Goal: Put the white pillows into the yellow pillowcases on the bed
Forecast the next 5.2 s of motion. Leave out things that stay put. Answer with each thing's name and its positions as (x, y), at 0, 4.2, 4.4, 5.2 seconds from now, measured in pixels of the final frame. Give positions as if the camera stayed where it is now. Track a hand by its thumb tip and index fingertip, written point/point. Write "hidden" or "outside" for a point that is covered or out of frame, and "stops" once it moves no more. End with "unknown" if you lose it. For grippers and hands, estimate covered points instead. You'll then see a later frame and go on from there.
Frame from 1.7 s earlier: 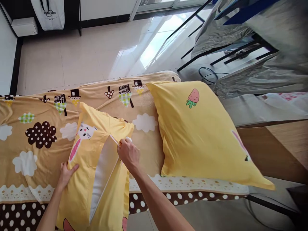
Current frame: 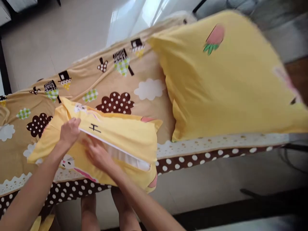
small white pillow in yellow bunny pillowcase: (101, 144) (134, 145) (133, 144) (129, 145)
left hand: (76, 127)/(80, 127) (77, 129)/(76, 131) (74, 124)/(72, 124) (78, 133)/(75, 127)

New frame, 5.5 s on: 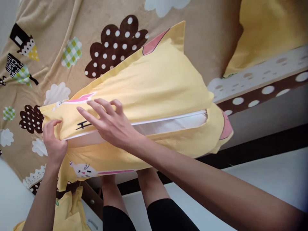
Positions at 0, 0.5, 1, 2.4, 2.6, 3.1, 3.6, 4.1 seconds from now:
small white pillow in yellow bunny pillowcase: (137, 112) (131, 114) (121, 128) (114, 123) (113, 123) (116, 123) (47, 128) (80, 132)
right hand: (97, 122)/(81, 117) (100, 137)/(97, 141) (97, 93)/(105, 97) (101, 91)/(111, 96) (93, 91)/(96, 88) (72, 108)/(81, 111) (75, 111)/(76, 120) (108, 109)/(109, 108)

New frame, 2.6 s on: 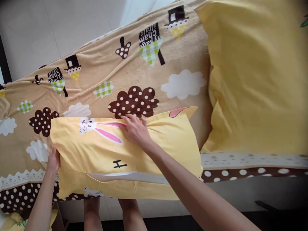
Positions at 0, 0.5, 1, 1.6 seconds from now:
small white pillow in yellow bunny pillowcase: (126, 155) (127, 156) (85, 141) (93, 151)
left hand: (55, 143)/(60, 141) (59, 163)/(62, 167) unknown
right hand: (118, 123)/(118, 120) (93, 127)/(98, 132) (125, 142)/(111, 145) (133, 145)/(129, 143)

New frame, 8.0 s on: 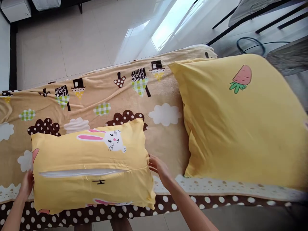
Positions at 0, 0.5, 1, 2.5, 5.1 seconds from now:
small white pillow in yellow bunny pillowcase: (92, 168) (95, 170) (101, 176) (99, 172) (96, 180)
right hand: (146, 155)/(140, 156) (135, 143)/(138, 153) (149, 151)/(153, 160) (135, 173)/(133, 159) (129, 137)/(129, 138)

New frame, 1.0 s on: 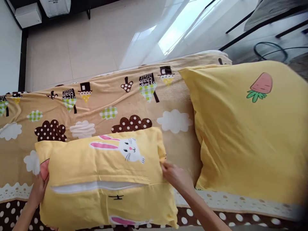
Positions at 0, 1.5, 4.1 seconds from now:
left hand: (47, 175)/(44, 167) (58, 181)/(53, 169) (53, 144)/(53, 148)
right hand: (157, 157)/(160, 167) (141, 179)/(139, 164) (136, 141)/(135, 142)

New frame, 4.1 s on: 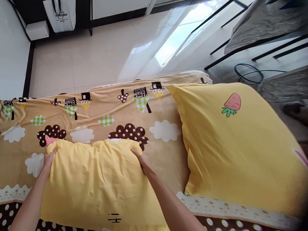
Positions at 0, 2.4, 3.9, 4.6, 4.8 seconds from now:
left hand: (56, 148)/(55, 151) (38, 195)/(40, 200) unknown

